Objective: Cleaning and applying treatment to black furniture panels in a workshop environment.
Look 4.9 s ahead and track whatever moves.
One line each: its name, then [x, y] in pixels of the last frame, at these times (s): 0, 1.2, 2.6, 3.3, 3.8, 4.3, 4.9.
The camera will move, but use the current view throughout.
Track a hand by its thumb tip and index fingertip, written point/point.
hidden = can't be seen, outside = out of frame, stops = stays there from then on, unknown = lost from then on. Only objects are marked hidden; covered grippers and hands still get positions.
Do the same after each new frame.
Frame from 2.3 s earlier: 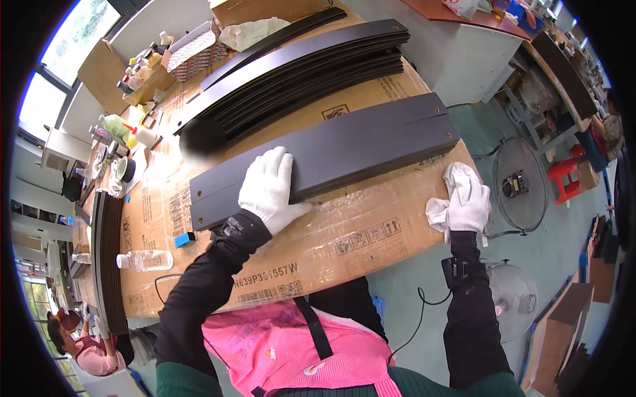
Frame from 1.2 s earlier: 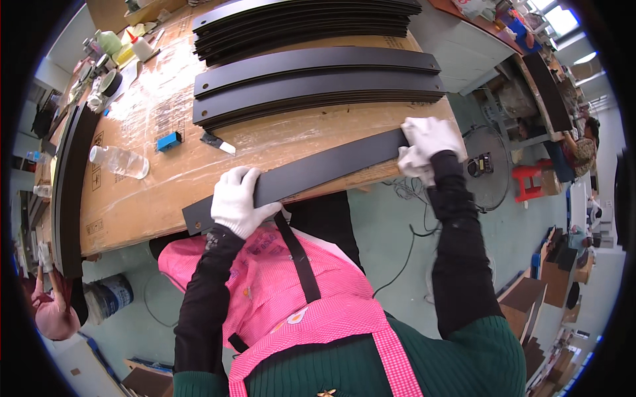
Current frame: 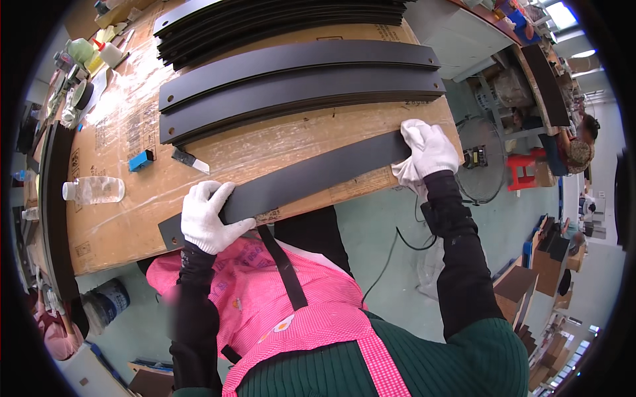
long black panel: [308, 177] [300, 179] [276, 185] [278, 185] [255, 193] [265, 193] [278, 181]
white cloth: [413, 159] [368, 186] [367, 167] [216, 244] [196, 223] [225, 218] [280, 199]
left hand: [244, 222]/[232, 187] [248, 219]/[234, 187] [191, 242]/[164, 202] [187, 242]/[165, 213] [189, 237]/[163, 208] [190, 242]/[167, 211] [193, 241]/[173, 201]
right hand: [410, 137]/[410, 131] [352, 183]/[358, 157] [349, 166]/[355, 130] [223, 259]/[191, 239] [189, 236]/[165, 220] [220, 227]/[206, 214] [267, 197]/[252, 166]

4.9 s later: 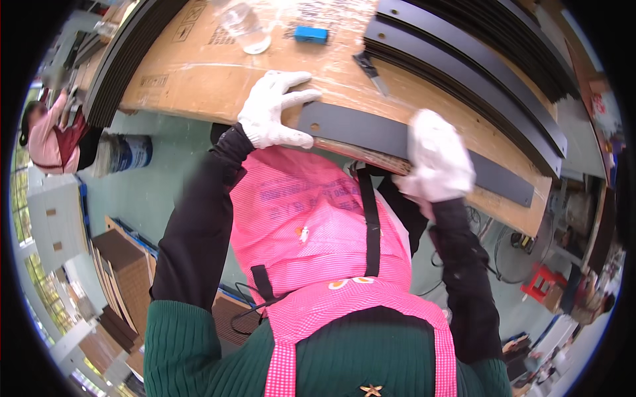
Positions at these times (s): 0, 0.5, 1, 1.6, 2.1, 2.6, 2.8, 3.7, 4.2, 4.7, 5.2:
long black panel: [437, 149] [431, 152] [428, 150] [429, 152] [428, 150] [426, 149] [427, 148] [428, 149] [429, 138] [440, 140] [374, 144]
white cloth: [425, 164] [479, 190] [507, 182] [504, 205] [486, 188] [485, 184] [485, 180] [509, 204] [479, 176] [518, 209] [516, 209]
left hand: [310, 142]/[319, 92] [292, 137]/[306, 94] [293, 139]/[306, 96] [292, 138]/[306, 98] [297, 136]/[310, 96] [298, 136]/[311, 95] [301, 135]/[313, 94] [297, 136]/[310, 96] [277, 124]/[288, 86] [377, 166]/[407, 111] [327, 154]/[353, 117]
right hand: [412, 154]/[422, 120] [461, 184]/[480, 160] [483, 164]/[493, 155] [503, 181]/[511, 179] [488, 164]/[494, 158] [483, 159]/[489, 159] [487, 156]/[490, 154] [516, 188]/[522, 179] [494, 161]/[501, 159] [534, 193]/[540, 193] [530, 199]/[540, 191]

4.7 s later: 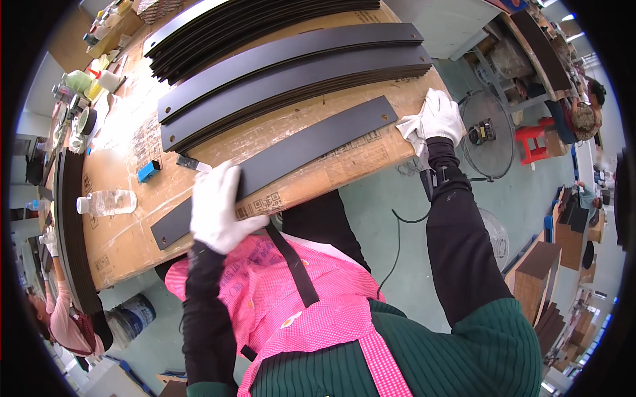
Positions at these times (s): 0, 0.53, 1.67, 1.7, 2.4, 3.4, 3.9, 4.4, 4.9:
long black panel: [278, 159] [241, 207] [169, 252] [170, 250] [178, 242] [179, 242] [178, 242] [175, 245] [194, 220]
white cloth: [417, 127] [422, 125] [276, 140] [268, 142] stops
small blue block: [149, 171] [149, 171] [176, 165] [192, 161] [272, 170] [284, 214] [289, 215] [303, 188] [409, 108]
left hand: [254, 222]/[230, 170] [222, 240]/[207, 207] [227, 236]/[192, 206] [227, 237]/[193, 209] [228, 229]/[194, 211] [227, 229]/[192, 211] [228, 229]/[193, 210] [224, 229]/[192, 212] [256, 205]/[216, 182]
right hand: [422, 97]/[429, 90] [428, 103]/[432, 86] [169, 180]/[163, 160] [187, 174]/[181, 152] [270, 182]/[269, 157] [285, 225]/[275, 208] [288, 227]/[279, 210] [298, 198]/[295, 171] [419, 104]/[400, 96]

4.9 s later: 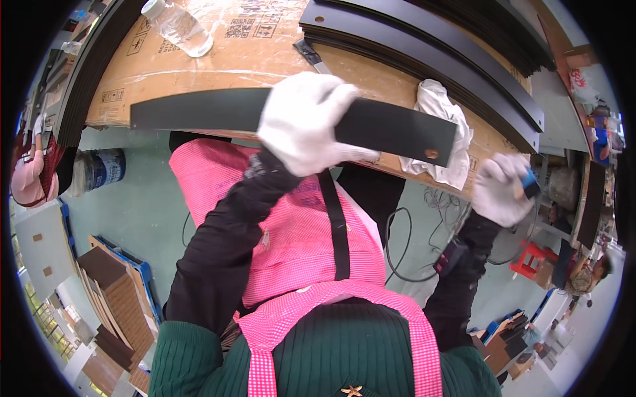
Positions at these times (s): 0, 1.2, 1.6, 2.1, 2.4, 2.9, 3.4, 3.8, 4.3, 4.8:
long black panel: [293, 111] [395, 142] [393, 146] [393, 136] [396, 142] [411, 115] [407, 131] [408, 132] [413, 133] [398, 134]
small blue block: [528, 184] [252, 89] [226, 135] [275, 62] [395, 142] [416, 156] [293, 80] [239, 114] [276, 47] [283, 62]
left hand: [368, 148]/[357, 98] [384, 155]/[381, 134] [412, 145]/[409, 118] [394, 159]/[384, 116] [381, 162]/[387, 118] [410, 120]/[392, 106] [410, 151]/[399, 123] [416, 139]/[418, 116] [402, 148]/[401, 129] [396, 152]/[388, 116]
right hand: [536, 189]/[528, 171] [271, 100]/[252, 71] [252, 139]/[223, 125] [288, 67]/[278, 43] [407, 138]/[406, 103] [430, 163]/[425, 117] [308, 86]/[295, 52] [258, 118]/[238, 103] [283, 58]/[269, 39] [297, 67]/[290, 37]

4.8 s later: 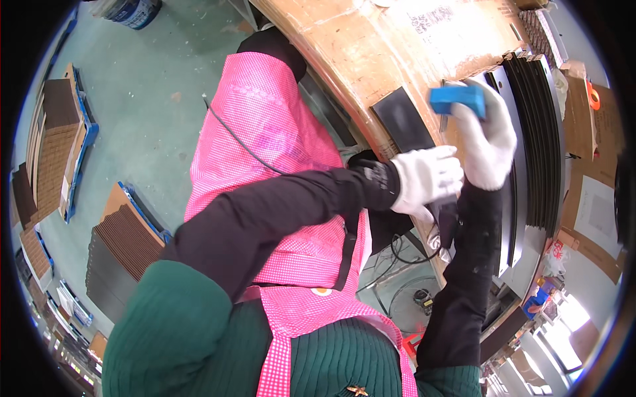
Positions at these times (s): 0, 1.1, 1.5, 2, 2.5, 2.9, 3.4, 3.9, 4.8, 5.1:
long black panel: [445, 203] [446, 203] [446, 203] [446, 203] [446, 203] [452, 215] [445, 217] [446, 231] [455, 237] [458, 232]
white cloth: [439, 243] [439, 243] [439, 243] [439, 243] [439, 243] [439, 243] [439, 243] [488, 227] [456, 272] [470, 292]
small blue block: [457, 100] [393, 112] [441, 198] [423, 73] [471, 201] [496, 181] [466, 112] [418, 45] stops
left hand: [430, 212]/[447, 184] [355, 47]/[364, 24] [351, 46]/[358, 22] [351, 49]/[361, 26] [345, 42]/[355, 19] [388, 133]/[427, 91] [390, 167]/[401, 134] [365, 154]/[408, 128] [365, 145]/[403, 122] [373, 148]/[409, 124]
right hand: [453, 110]/[465, 82] [392, 124]/[384, 96] [440, 209]/[441, 181] [418, 77]/[427, 60] [468, 205]/[478, 189] [485, 179]/[505, 159] [398, 34]/[401, 27] [480, 209]/[483, 208] [469, 265]/[473, 262] [481, 285]/[483, 285]

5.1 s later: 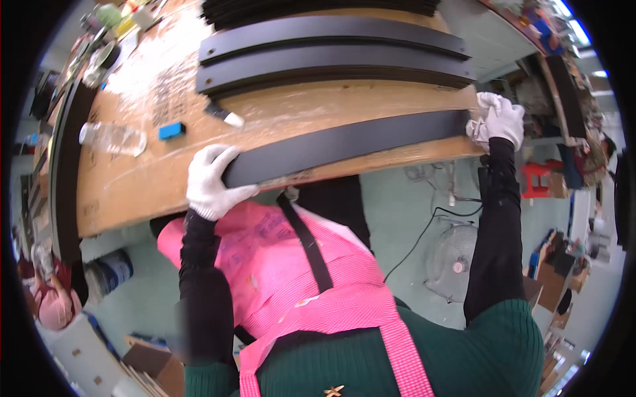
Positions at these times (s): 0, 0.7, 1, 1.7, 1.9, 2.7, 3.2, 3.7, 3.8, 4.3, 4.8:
long black panel: [353, 139] [371, 137] [365, 137] [330, 144] [323, 143] [347, 130] stops
white cloth: [483, 124] [442, 134] [473, 135] [369, 143] [275, 169] [281, 175] [477, 143] stops
clear plastic bottle: [113, 138] [113, 138] [113, 138] [113, 138] [113, 138] [121, 134] [212, 170] [279, 170] [285, 168] [244, 179] [238, 186]
left hand: [250, 188]/[238, 152] [248, 191]/[237, 155] [248, 189]/[237, 154] [254, 183]/[239, 148] [251, 179]/[238, 146] [136, 132]/[121, 122] [225, 191]/[213, 142] [270, 185]/[272, 151] [272, 184]/[275, 148] [239, 197]/[237, 162] [228, 205]/[226, 165]
right hand: [486, 104]/[488, 100] [434, 108]/[432, 105] [481, 122]/[485, 107] [356, 123]/[355, 124] [255, 165]/[249, 158] [259, 181]/[256, 177] [485, 118]/[483, 117] [485, 112]/[492, 117] stops

